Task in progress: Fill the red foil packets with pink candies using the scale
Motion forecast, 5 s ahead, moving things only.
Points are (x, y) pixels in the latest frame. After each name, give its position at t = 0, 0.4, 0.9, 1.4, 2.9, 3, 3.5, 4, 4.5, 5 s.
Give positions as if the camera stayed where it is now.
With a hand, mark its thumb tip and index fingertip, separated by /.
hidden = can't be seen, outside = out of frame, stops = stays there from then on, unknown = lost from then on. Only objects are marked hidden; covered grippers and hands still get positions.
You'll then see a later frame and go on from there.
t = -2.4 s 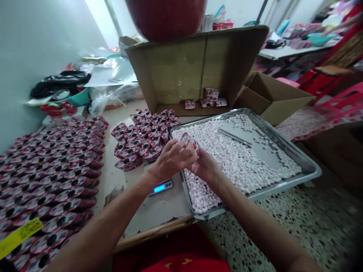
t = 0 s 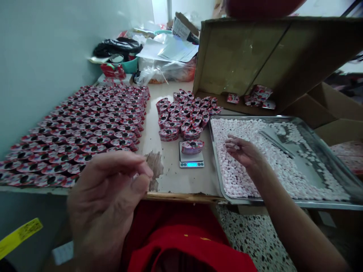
red foil packet: (192, 147) (192, 147) (192, 146) (188, 145) (189, 145) (190, 144) (191, 146) (189, 148) (168, 144) (128, 172)
handful of pink candies: (231, 144) (211, 137) (207, 134) hidden hidden hidden (226, 146) hidden hidden hidden
right hand: (228, 142)/(231, 136) (206, 139)/(205, 135) (200, 134)/(201, 138) (190, 148)/(187, 141) (187, 133)/(192, 140) (196, 123)/(202, 133) (222, 145)/(221, 139) (187, 143)/(188, 144) (206, 133)/(203, 134) (196, 136)/(198, 136)

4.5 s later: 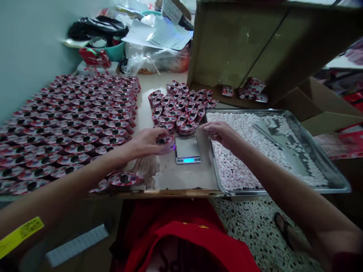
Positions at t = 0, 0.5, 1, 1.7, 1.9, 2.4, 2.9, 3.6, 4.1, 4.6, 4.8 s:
red foil packet: (165, 141) (125, 172) (131, 172) stops
red foil packet: (187, 128) (187, 130) (187, 146) (190, 145) (190, 145) (190, 144) (209, 132) (212, 135) (204, 134) (191, 143) (191, 143)
handful of pink candies: hidden hidden hidden (229, 143) (229, 141) (228, 131) (223, 138) (217, 145) (215, 144) (218, 143) (213, 142)
left hand: (174, 146)/(174, 142) (140, 172)/(148, 165) (141, 184)/(149, 166) (172, 156)/(176, 140) (176, 150)/(176, 135) (189, 151)/(190, 142) (208, 131)/(214, 129) (210, 133)/(211, 133) (201, 135)/(202, 131) (193, 148)/(188, 141) (186, 149)/(183, 136)
right hand: (205, 129)/(202, 130) (194, 131)/(195, 132) (194, 149)/(193, 150) (229, 145)/(229, 135) (227, 137)/(227, 132) (224, 127)/(222, 126) (232, 129)/(227, 132) (218, 139)/(219, 134) (214, 141)/(212, 133) (217, 140)/(218, 137) (209, 136)/(210, 135)

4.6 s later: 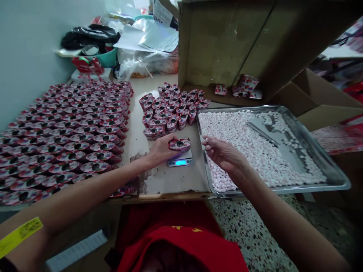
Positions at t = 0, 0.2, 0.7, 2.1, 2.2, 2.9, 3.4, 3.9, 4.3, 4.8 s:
red foil packet: (180, 145) (179, 145) (174, 145) (129, 159) (127, 161) hidden hidden (126, 166) stops
red foil packet: (154, 133) (154, 133) (154, 133) (151, 133) (152, 133) (177, 146) (182, 145) (182, 145) (181, 144) (177, 144)
handful of pink candies: (206, 144) (201, 143) (193, 135) hidden hidden hidden hidden hidden hidden hidden
handful of pink candies: hidden hidden hidden hidden hidden hidden (223, 152) (239, 143) (219, 143) (186, 138)
left hand: (182, 149)/(178, 143) (175, 151)/(172, 138) (156, 140)/(155, 132) (130, 161)/(135, 156) (127, 164)/(134, 158) (145, 170)/(144, 149) (167, 156)/(167, 138) (168, 149)/(167, 135) (174, 153)/(175, 137) (165, 145)/(165, 136)
right hand: (205, 141)/(206, 137) (196, 137)/(198, 136) (187, 133)/(186, 131) (159, 136)/(158, 135) (152, 135)/(152, 134) (181, 146)/(184, 146) (224, 158)/(218, 152) (234, 138)/(236, 140) (214, 144)/(214, 143) (185, 142)/(182, 142)

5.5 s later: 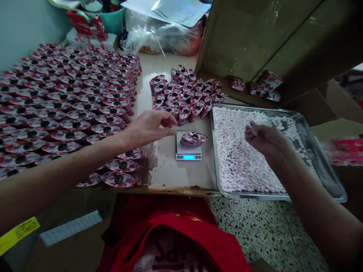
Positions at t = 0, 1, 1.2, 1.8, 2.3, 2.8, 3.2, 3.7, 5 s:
red foil packet: (193, 139) (196, 138) (195, 138) (178, 135) (131, 141) stops
red foil packet: (158, 102) (158, 102) (158, 102) (158, 102) (158, 102) (152, 101) (196, 140) (190, 141) (244, 126)
handful of pink candies: (251, 132) (240, 140) (243, 139) hidden hidden hidden hidden hidden hidden
left hand: (177, 131)/(176, 127) (192, 134)/(193, 133) (191, 133)/(192, 134) (178, 139)/(181, 132) (152, 118)/(157, 104) (157, 109)/(156, 98) (191, 145)/(204, 135) (175, 133)/(178, 121) (241, 135)/(242, 143)
right hand: (244, 127)/(251, 124) (237, 136)/(234, 136) (241, 136)/(239, 136) (254, 138)/(255, 138) (260, 136)/(260, 136) (261, 133)/(257, 137) (238, 138)/(236, 141) (201, 143)/(202, 140) (240, 135)/(240, 132)

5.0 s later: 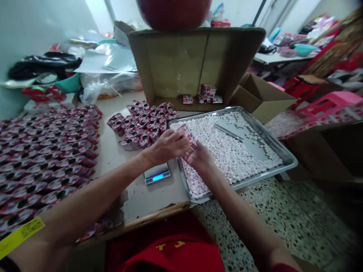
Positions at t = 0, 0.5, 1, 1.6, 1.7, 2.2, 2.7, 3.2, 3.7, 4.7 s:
red foil packet: (186, 137) (186, 138) (163, 143) (152, 162) stops
handful of pink candies: hidden hidden hidden (192, 149) (192, 149) (166, 154) (149, 153) hidden hidden hidden
left hand: (183, 146)/(189, 151) (181, 145)/(187, 145) (171, 148)/(162, 143) (141, 173)/(136, 157) (131, 174)/(128, 160) (108, 171)/(105, 154) (135, 171)/(135, 156) (128, 171)/(128, 155) (138, 164)/(137, 154) (137, 175)/(136, 158)

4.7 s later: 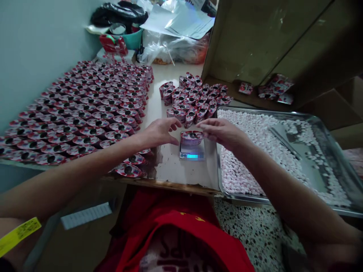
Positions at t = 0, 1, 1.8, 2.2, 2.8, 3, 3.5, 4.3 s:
red foil packet: (192, 138) (192, 138) (192, 138) (192, 137) (182, 129) (152, 128) (145, 133) hidden
red foil packet: (176, 115) (176, 115) (176, 115) (176, 115) (176, 115) (176, 115) (169, 115) (193, 138)
handful of pink candies: hidden hidden (245, 138) (251, 144) hidden hidden hidden hidden
left hand: (179, 144)/(180, 128) (178, 142)/(179, 128) (184, 140)/(183, 130) (190, 141)/(190, 130) (183, 133)/(190, 127) (155, 127)/(161, 124) (153, 148)/(160, 135) (168, 138)/(171, 122)
right hand: (199, 130)/(200, 127) (190, 131)/(194, 131) (245, 143)/(246, 129) (248, 138)/(251, 137) (225, 137)/(227, 127) (209, 124)/(208, 124) (172, 112)/(172, 114) (233, 154)/(236, 139)

